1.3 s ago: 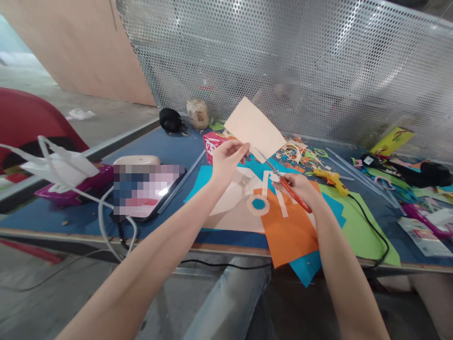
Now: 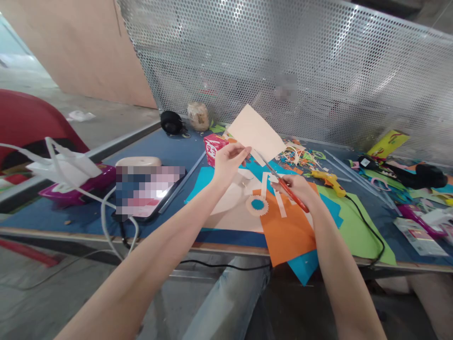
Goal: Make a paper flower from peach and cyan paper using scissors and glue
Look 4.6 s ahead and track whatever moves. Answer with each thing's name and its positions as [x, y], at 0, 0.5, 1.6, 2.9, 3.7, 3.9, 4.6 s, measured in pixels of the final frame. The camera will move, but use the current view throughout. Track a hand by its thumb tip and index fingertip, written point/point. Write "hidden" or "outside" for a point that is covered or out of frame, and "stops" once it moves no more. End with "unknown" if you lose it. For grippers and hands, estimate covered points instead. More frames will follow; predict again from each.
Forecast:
peach paper sheet: [256, 134] [254, 133] [259, 135] [260, 137] [263, 139] stops
left hand: [252, 148]/[248, 151] [252, 148]/[248, 151] [254, 150]/[252, 153] [252, 149]/[251, 154] [255, 151]/[254, 156] [259, 154]/[257, 160] [259, 153]/[257, 159]

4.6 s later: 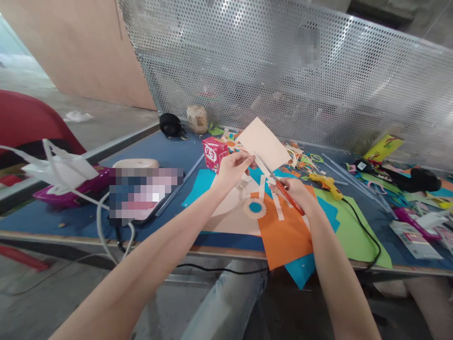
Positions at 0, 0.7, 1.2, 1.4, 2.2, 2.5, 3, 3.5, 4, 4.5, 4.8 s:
peach paper sheet: [263, 144] [263, 145] [263, 147] [265, 148] [268, 151] [264, 151] [270, 154] [271, 155] [269, 157] [256, 175] [256, 175]
orange-handled scissors: [278, 184] [278, 184] [279, 184] [279, 184] [278, 184] [278, 184] [278, 185] [278, 185] [278, 185] [285, 176] [296, 173]
peach paper strip: hidden hidden hidden hidden hidden hidden hidden hidden [262, 174] [263, 169] [271, 182]
left hand: [257, 157]/[255, 163] [257, 157]/[254, 163] [253, 154]/[250, 158] [255, 156]/[252, 160] [259, 159]/[255, 164] [253, 153]/[250, 161] [255, 155]/[252, 162] [257, 158]/[254, 166] [260, 162]/[257, 171] [252, 156]/[251, 164] [264, 165]/[261, 174]
right hand: [268, 187]/[277, 193] [268, 186]/[277, 193] [268, 187]/[280, 194] [268, 186]/[279, 193] [268, 186]/[281, 193] [267, 189]/[280, 194] [269, 189]/[279, 193] [266, 189]/[277, 193] [265, 188]/[276, 192] [277, 180]/[279, 183] [279, 178]/[283, 174]

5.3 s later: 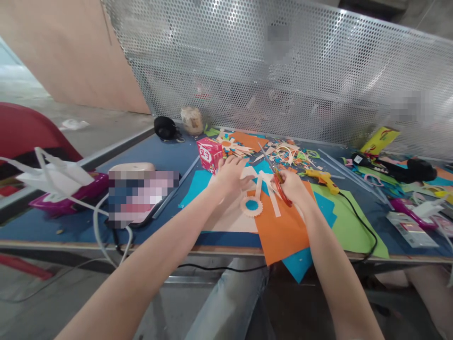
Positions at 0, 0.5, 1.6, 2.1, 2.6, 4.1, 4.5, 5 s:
peach paper sheet: [248, 173] [250, 174] [247, 150] [254, 156] [227, 133] [237, 139] stops
orange-handled scissors: [284, 175] [279, 181] [282, 171] [280, 173] [277, 180] [271, 184] stops
left hand: [252, 175]/[249, 161] [240, 179]/[251, 174] [257, 165]/[252, 164] [252, 159]/[248, 164] [228, 142]/[227, 149] [237, 147]/[236, 150] [238, 147]/[237, 151] [245, 156]/[243, 159]

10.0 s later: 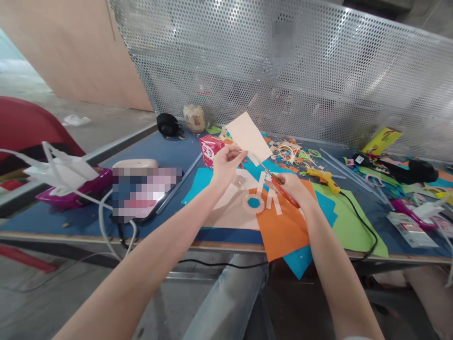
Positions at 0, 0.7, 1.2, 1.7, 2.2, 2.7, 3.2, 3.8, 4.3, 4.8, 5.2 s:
peach paper sheet: [249, 137] [251, 139] [250, 138] [253, 141] [253, 141] [255, 143] [254, 144] [257, 147] [256, 148] [261, 151] [262, 151]
left hand: [248, 154]/[242, 151] [250, 154]/[245, 154] [250, 153]/[245, 154] [253, 156]/[248, 157] [252, 154]/[247, 156] [251, 153]/[246, 158] [251, 153]/[247, 157] [252, 154]/[248, 160] [247, 150]/[243, 155] [251, 153]/[247, 160] [248, 151]/[244, 156]

